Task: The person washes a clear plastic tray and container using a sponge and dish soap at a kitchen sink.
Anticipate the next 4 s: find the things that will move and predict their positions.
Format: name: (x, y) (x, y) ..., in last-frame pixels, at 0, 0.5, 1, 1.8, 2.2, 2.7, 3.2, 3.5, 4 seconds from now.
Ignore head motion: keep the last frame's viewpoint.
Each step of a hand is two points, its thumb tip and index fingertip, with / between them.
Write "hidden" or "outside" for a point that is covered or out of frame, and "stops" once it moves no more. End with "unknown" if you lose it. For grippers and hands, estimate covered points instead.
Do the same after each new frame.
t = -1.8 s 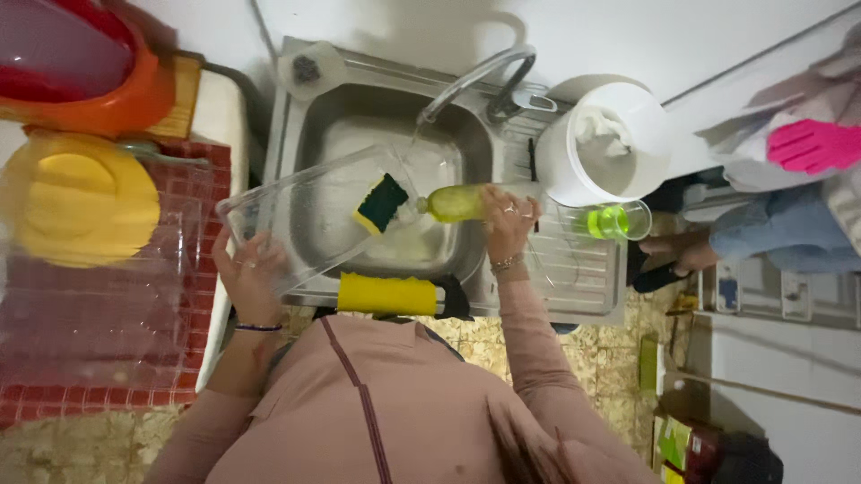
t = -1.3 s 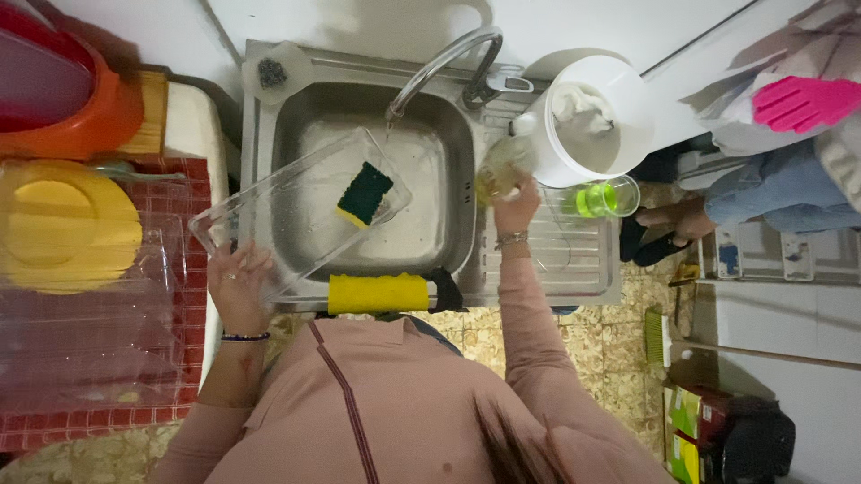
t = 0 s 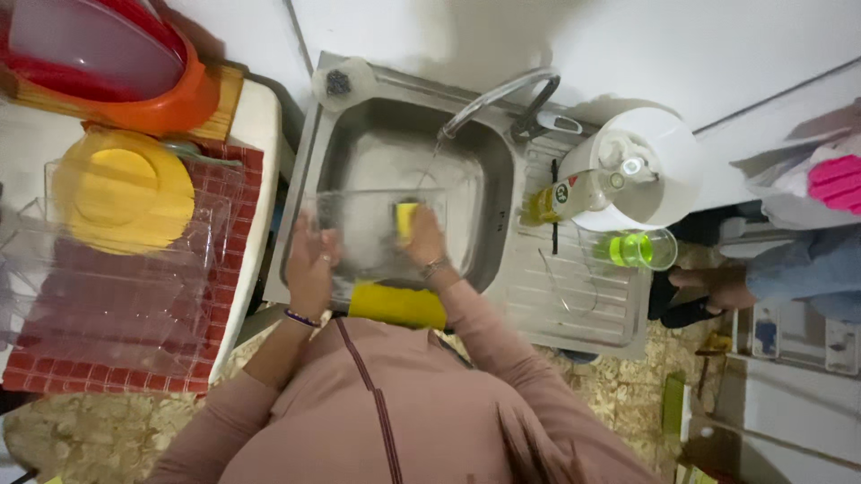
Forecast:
clear plastic tray: (377, 235) (375, 226) (380, 225) (375, 219) (341, 217) (366, 249) (372, 230) (376, 216) (415, 205)
yellow and green sponge: (405, 221) (353, 222) (341, 223) (317, 204) (400, 186) (368, 183) (458, 212) (436, 219) (438, 218)
left hand: (320, 235)/(297, 217) (331, 238)/(302, 209) (323, 236)/(295, 208) (311, 221)/(284, 189) (286, 241)/(255, 185) (337, 225)/(330, 177) (312, 250)/(329, 185) (316, 247)/(310, 188) (338, 274)/(325, 215)
right hand: (396, 248)/(414, 214) (373, 239)/(360, 235) (355, 236)/(348, 233) (334, 228)/(326, 212) (396, 210)/(403, 189) (366, 203)/(376, 165) (445, 209)/(463, 193) (430, 208)/(446, 209) (408, 225)/(421, 214)

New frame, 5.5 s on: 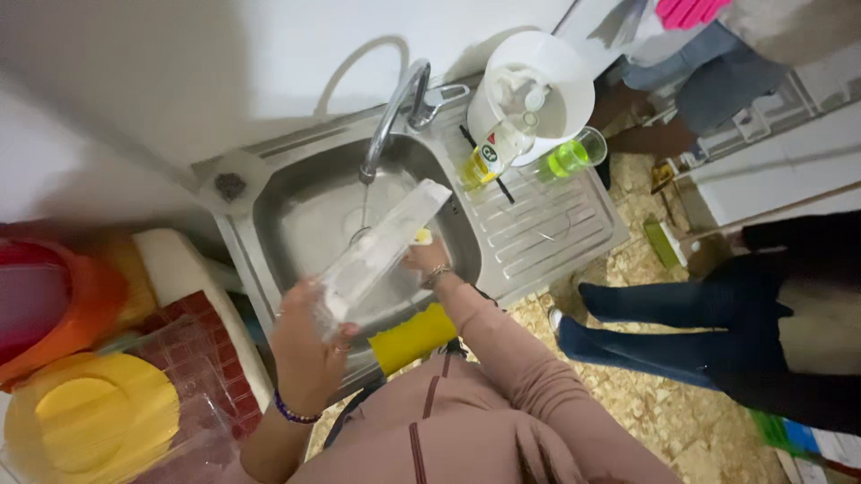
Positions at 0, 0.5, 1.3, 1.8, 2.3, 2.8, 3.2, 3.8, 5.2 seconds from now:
clear plastic tray: (382, 253) (368, 272) (337, 289) (342, 290) (359, 289) (356, 289) (347, 291) (341, 294) (331, 283)
yellow and green sponge: (420, 239) (437, 240) (423, 269) (362, 198) (353, 278) (337, 272) (397, 262) (354, 259) (392, 276)
left hand: (355, 336)/(322, 289) (267, 336)/(290, 351) (265, 307)/(272, 293) (281, 289)/(306, 279) (310, 280)/(336, 292) (316, 274)/(345, 274) (298, 285)/(324, 287) (300, 293)/(322, 308) (264, 269)/(302, 282)
right hand: (398, 260)/(407, 246) (417, 248)/(425, 231) (422, 286)/(424, 257) (357, 208)/(362, 196) (358, 293)/(346, 255) (333, 290)/(330, 257) (389, 269)/(391, 244) (360, 279)/(360, 256) (388, 297)/(395, 272)

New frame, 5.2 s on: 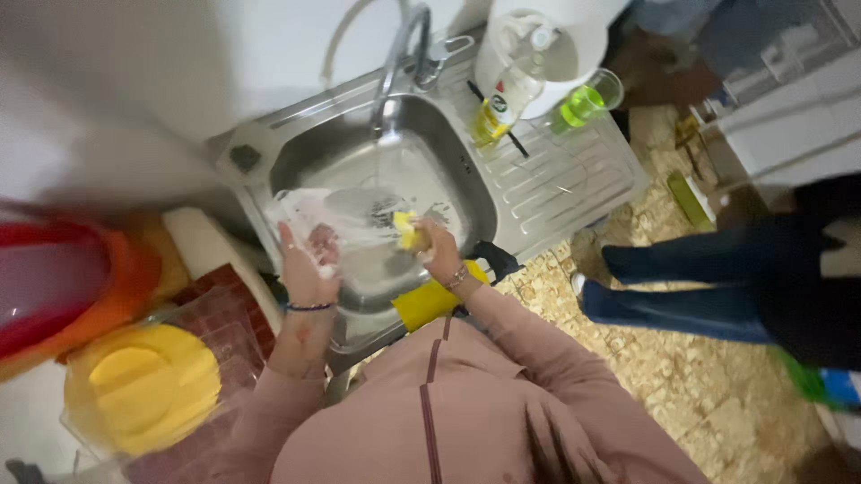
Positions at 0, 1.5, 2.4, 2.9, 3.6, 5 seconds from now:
clear plastic tray: (347, 239) (391, 179) (387, 190) (388, 187) (378, 199) (372, 214)
yellow and green sponge: (406, 231) (528, 209) stops
left hand: (282, 227)/(320, 239) (340, 156)/(359, 166) (343, 184)/(349, 180) (358, 192)/(358, 179) (335, 193)/(343, 185) (312, 216)/(328, 208)
right hand: (403, 255)/(409, 230) (438, 181)/(437, 178) (349, 159)/(345, 161) (356, 167)/(353, 164) (360, 134)/(354, 157) (365, 154)/(362, 162)

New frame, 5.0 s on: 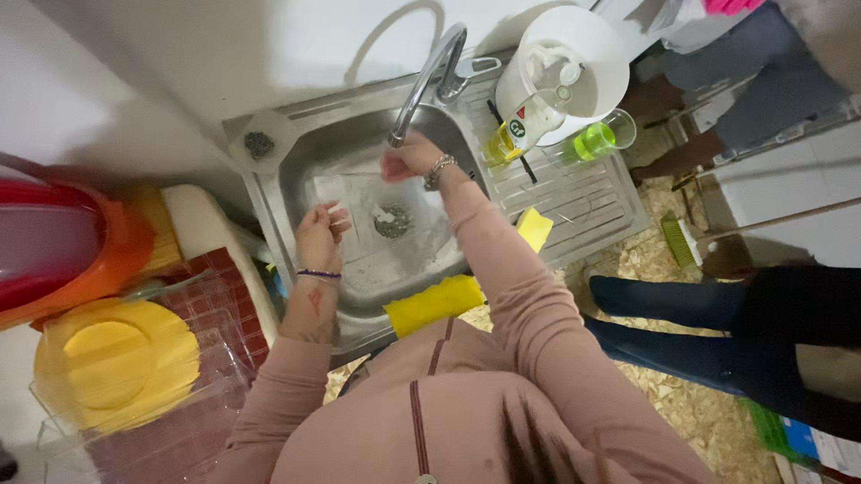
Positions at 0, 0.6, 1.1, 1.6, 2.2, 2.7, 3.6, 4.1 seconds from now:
clear plastic tray: (379, 215) (364, 216) (375, 207) (390, 237) (402, 204) (433, 192) (429, 196) (436, 193)
left hand: (320, 210)/(336, 204) (302, 219)/(319, 215) (299, 202)/(316, 200) (337, 201)/(337, 215) (328, 210)/(330, 193) (403, 130)/(412, 138) (413, 137)/(406, 160) (419, 145)/(420, 164)
right hand: (381, 156)/(377, 163) (363, 144)/(375, 161) (440, 180)/(434, 187) (453, 217)/(439, 245) (484, 197)/(483, 189) (497, 214)/(502, 196) (491, 219)/(502, 193) (502, 218)/(511, 200)

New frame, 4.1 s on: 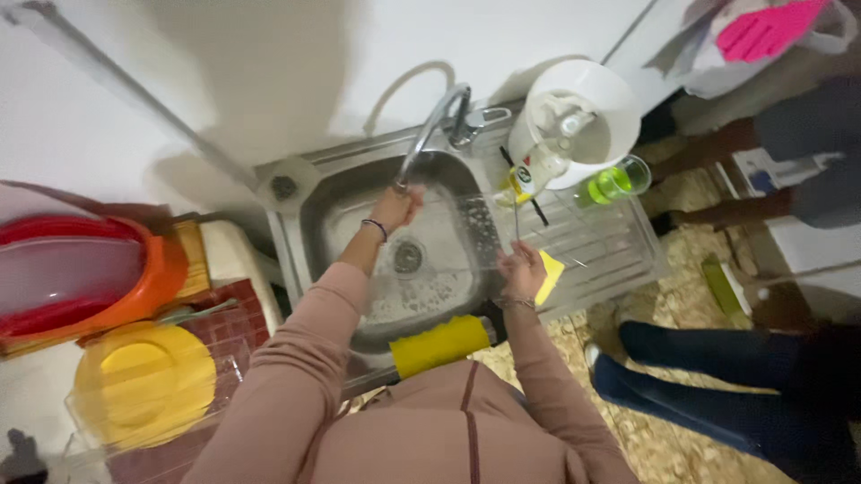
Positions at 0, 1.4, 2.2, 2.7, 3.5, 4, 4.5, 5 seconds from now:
clear plastic tray: (447, 235) (401, 231) (371, 219) (416, 221) (441, 239) (407, 254) (373, 242) (366, 229)
left hand: (427, 191)/(428, 209) (327, 251)/(328, 244) (298, 256)/(294, 243) (360, 243)/(353, 220) (411, 268)/(413, 260) (340, 236)/(342, 235) (313, 210)/(316, 235) (300, 278)/(288, 250)
right hand: (510, 263)/(521, 245) (470, 249)/(471, 231) (440, 198)/(437, 196) (478, 251)/(486, 211) (475, 266)/(488, 222) (483, 273)/(486, 261) (439, 259)/(436, 257) (432, 226)/(429, 217)

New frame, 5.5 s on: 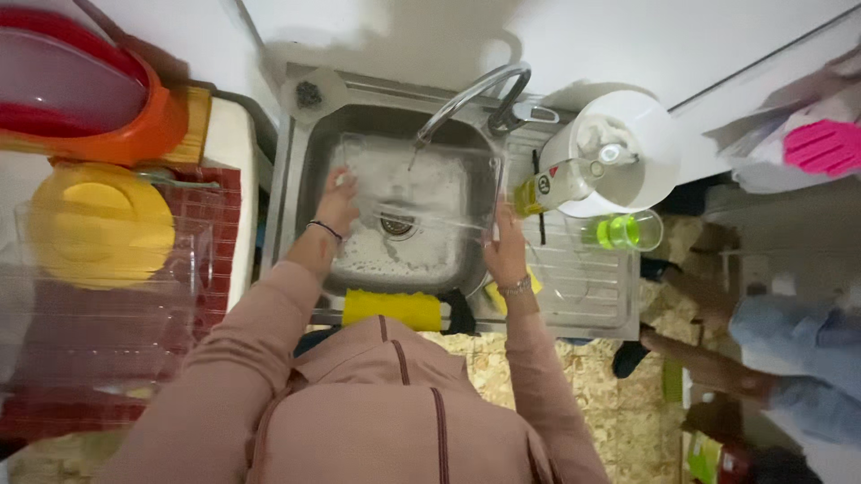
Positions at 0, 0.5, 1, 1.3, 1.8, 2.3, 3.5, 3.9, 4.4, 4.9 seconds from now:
clear plastic tray: (420, 191) (464, 210) (412, 203) (385, 189) (387, 183) (396, 197) (439, 205) (395, 192) (384, 186) (389, 194)
left hand: (355, 187)/(347, 165) (422, 180)/(424, 179) (357, 163)/(350, 166) (322, 164)/(308, 162) (289, 161)/(292, 166) (340, 191)/(324, 160) (370, 174)/(370, 178) (334, 174)/(327, 168) (301, 178)/(302, 172) (313, 206)/(309, 199)
right hand: (488, 233)/(500, 197) (505, 278)/(514, 241) (469, 259)/(471, 239) (441, 228)/(441, 224) (473, 189)/(461, 191) (488, 194)/(460, 209) (494, 246)/(517, 223) (460, 224)/(463, 220) (470, 182)/(450, 199) (460, 215)/(467, 200)

